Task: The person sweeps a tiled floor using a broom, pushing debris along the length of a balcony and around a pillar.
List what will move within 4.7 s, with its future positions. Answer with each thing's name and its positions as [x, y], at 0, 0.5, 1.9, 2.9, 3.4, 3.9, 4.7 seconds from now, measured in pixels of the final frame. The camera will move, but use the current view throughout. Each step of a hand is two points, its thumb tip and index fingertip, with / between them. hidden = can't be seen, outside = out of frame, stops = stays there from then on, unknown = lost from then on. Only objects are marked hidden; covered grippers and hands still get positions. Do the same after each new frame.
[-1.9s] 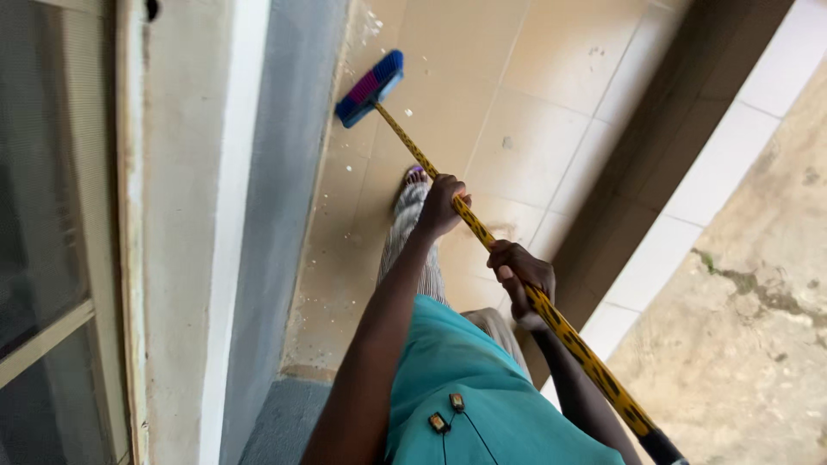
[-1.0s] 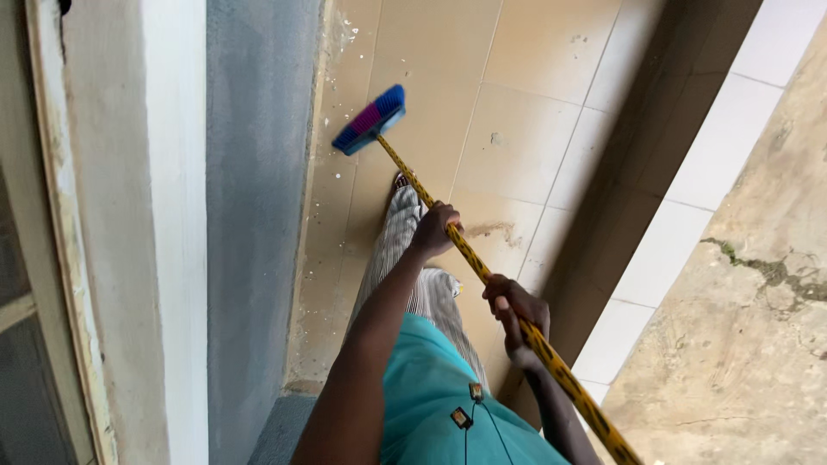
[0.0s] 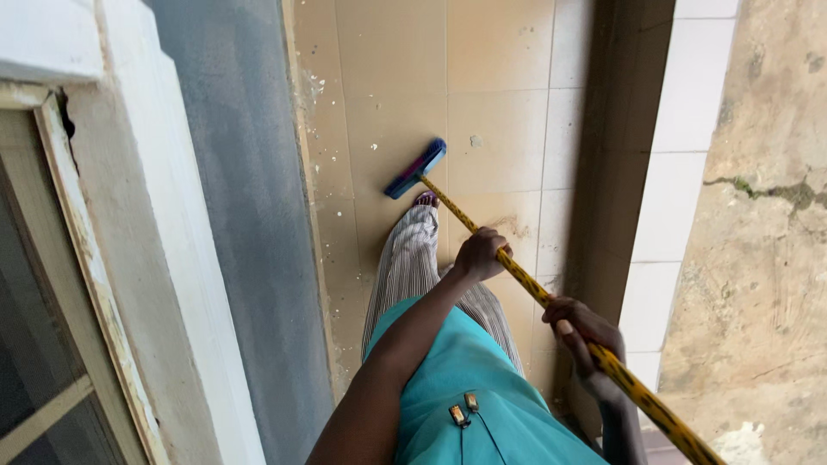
broom with yellow patterned handle and blue-purple bristles: [509, 264] [498, 228] [567, 314] [620, 293] [594, 333] [651, 243] [703, 329]
left hand: [507, 253]/[501, 252] [493, 207]/[486, 205] [548, 295]/[542, 291] [601, 271]/[595, 262] [579, 321]/[571, 313] [626, 231]/[630, 212] [664, 309]/[656, 305]
right hand: [556, 319]/[548, 322] [532, 270]/[524, 267] [619, 373]/[599, 380] [680, 366]/[648, 367] [647, 386]/[626, 391] [690, 287]/[678, 290] [775, 392]/[751, 393]

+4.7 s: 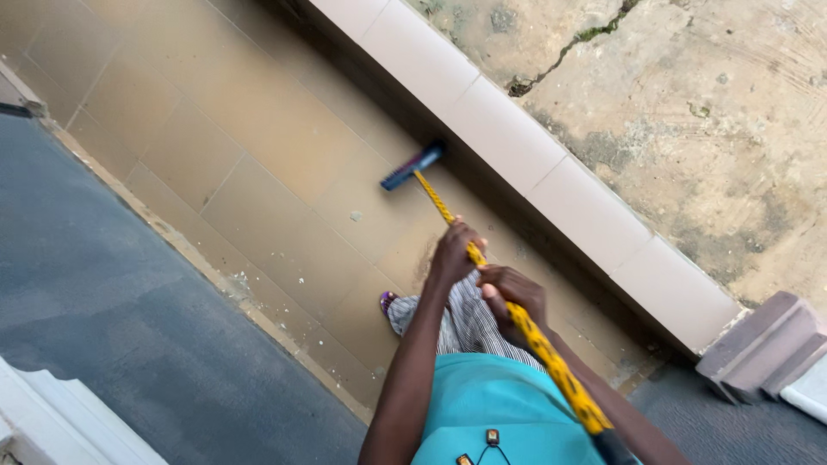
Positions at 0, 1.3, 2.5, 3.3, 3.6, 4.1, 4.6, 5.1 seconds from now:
broom with yellow patterned handle and blue-purple bristles: [474, 253] [395, 220] [545, 287] [533, 300] [550, 336] [530, 355] [518, 382] [541, 421]
left hand: [485, 244]/[476, 246] [407, 217]/[392, 201] [540, 279]/[535, 263] [532, 286]/[528, 284] [546, 320]/[547, 318] [538, 328]/[537, 327] [527, 349]/[527, 347] [539, 385]/[541, 385]
right hand: [487, 285]/[489, 296] [390, 237]/[394, 237] [576, 315]/[567, 334] [558, 346]/[559, 358] [584, 387]/[574, 405] [540, 417]/[530, 419] [520, 457]/[512, 458] outside

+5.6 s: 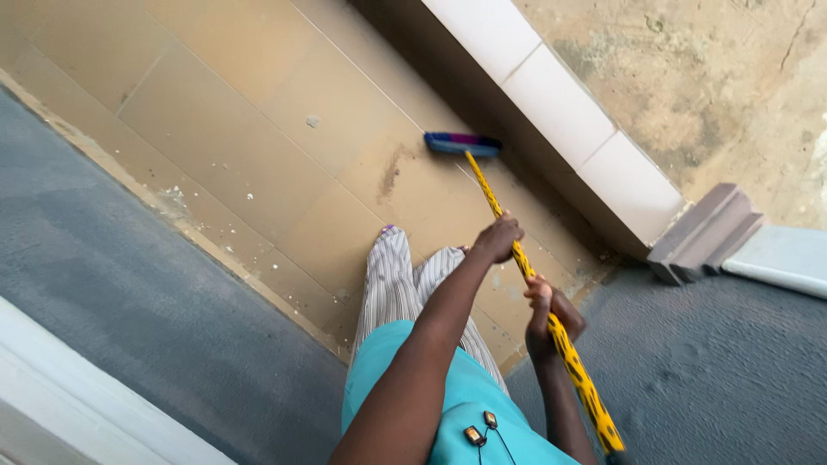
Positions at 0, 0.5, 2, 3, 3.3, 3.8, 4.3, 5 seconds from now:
broom with yellow patterned handle and blue-purple bristles: [521, 256] [498, 233] [457, 237] [603, 254] [586, 265] [569, 275] [563, 281] [573, 278]
left hand: [513, 240]/[516, 240] [496, 214]/[494, 212] [462, 237]/[455, 224] [612, 268]/[630, 241] [335, 195]/[339, 193] [314, 184]/[336, 187] [347, 178]/[346, 186] [335, 213]/[340, 211]
right hand: [544, 285]/[527, 294] [521, 273]/[508, 279] [569, 271]/[546, 299] [573, 216]/[559, 236] [613, 240]/[592, 261] [611, 251]/[591, 278] [609, 256]/[584, 285] [623, 257]/[599, 285]

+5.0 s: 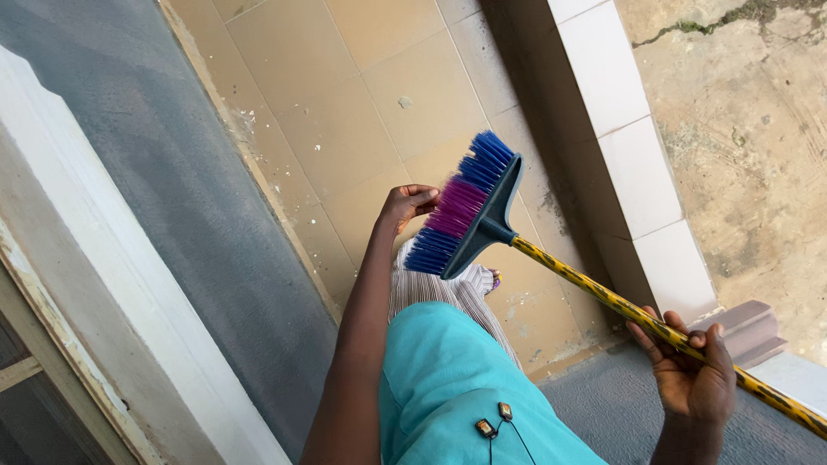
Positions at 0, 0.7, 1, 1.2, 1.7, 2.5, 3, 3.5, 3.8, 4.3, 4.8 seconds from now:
broom with yellow patterned handle and blue-purple bristles: [665, 332] [748, 350] [727, 344] [715, 348] [695, 350] [728, 337] [710, 278] [581, 139] [506, 56] outside outside
left hand: [435, 192]/[436, 191] [410, 175]/[413, 175] [422, 184]/[424, 183] [427, 182]/[428, 185] [436, 182]/[443, 180] [424, 195]/[425, 195] [420, 208]/[423, 204] [296, 105]/[309, 99] [214, 44]/[220, 41] outside outside
right hand: [724, 330]/[696, 347] outside/[791, 399] [791, 366]/[752, 374] [769, 358]/[732, 370] [741, 354]/[710, 364] [782, 340]/[751, 354] [768, 272]/[750, 297] [629, 116]/[616, 141] [550, 23]/[533, 52] outside outside

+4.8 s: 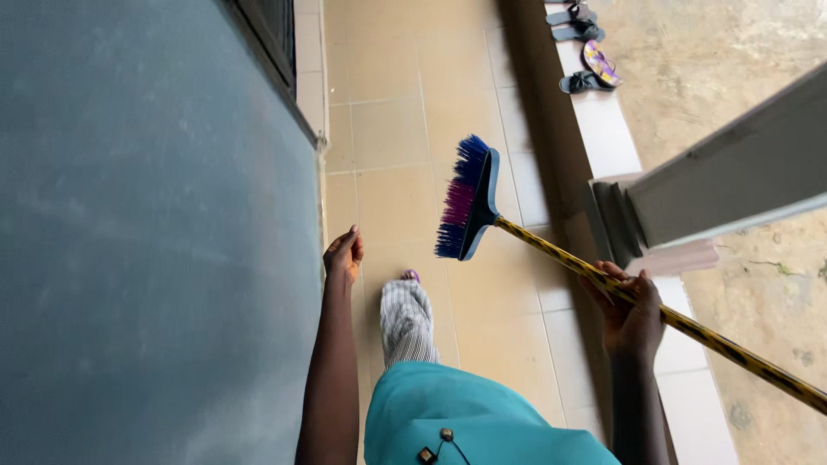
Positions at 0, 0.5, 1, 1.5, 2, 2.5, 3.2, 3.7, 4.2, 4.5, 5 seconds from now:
broom with yellow patterned handle and blue-purple bristles: [618, 287] [599, 125] outside outside outside outside outside outside outside outside outside
left hand: [358, 227]/[356, 233] [435, 68]/[435, 68] outside outside outside outside outside outside outside outside outside
right hand: [648, 276]/[630, 288] [623, 119]/[606, 127] outside outside outside outside outside outside outside outside outside

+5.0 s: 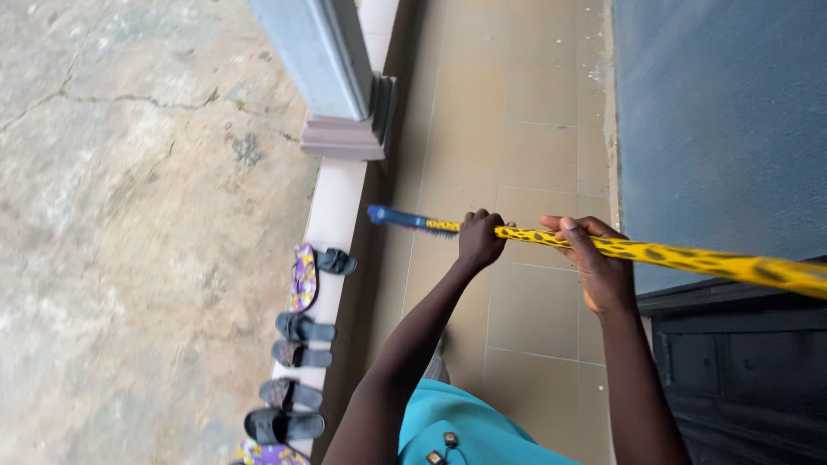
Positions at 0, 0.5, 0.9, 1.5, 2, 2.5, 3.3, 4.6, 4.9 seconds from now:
broom with yellow patterned handle and blue-purple bristles: [536, 236] [533, 150] [547, 96] [561, 29] outside outside outside outside outside
left hand: [512, 227]/[501, 229] [524, 153]/[512, 153] [531, 103]/[518, 110] [531, 68]/[525, 68] [542, 19]/[538, 19] outside outside outside outside
right hand: [567, 224]/[559, 238] [535, 131]/[531, 130] [578, 63]/[570, 69] outside outside outside outside outside outside

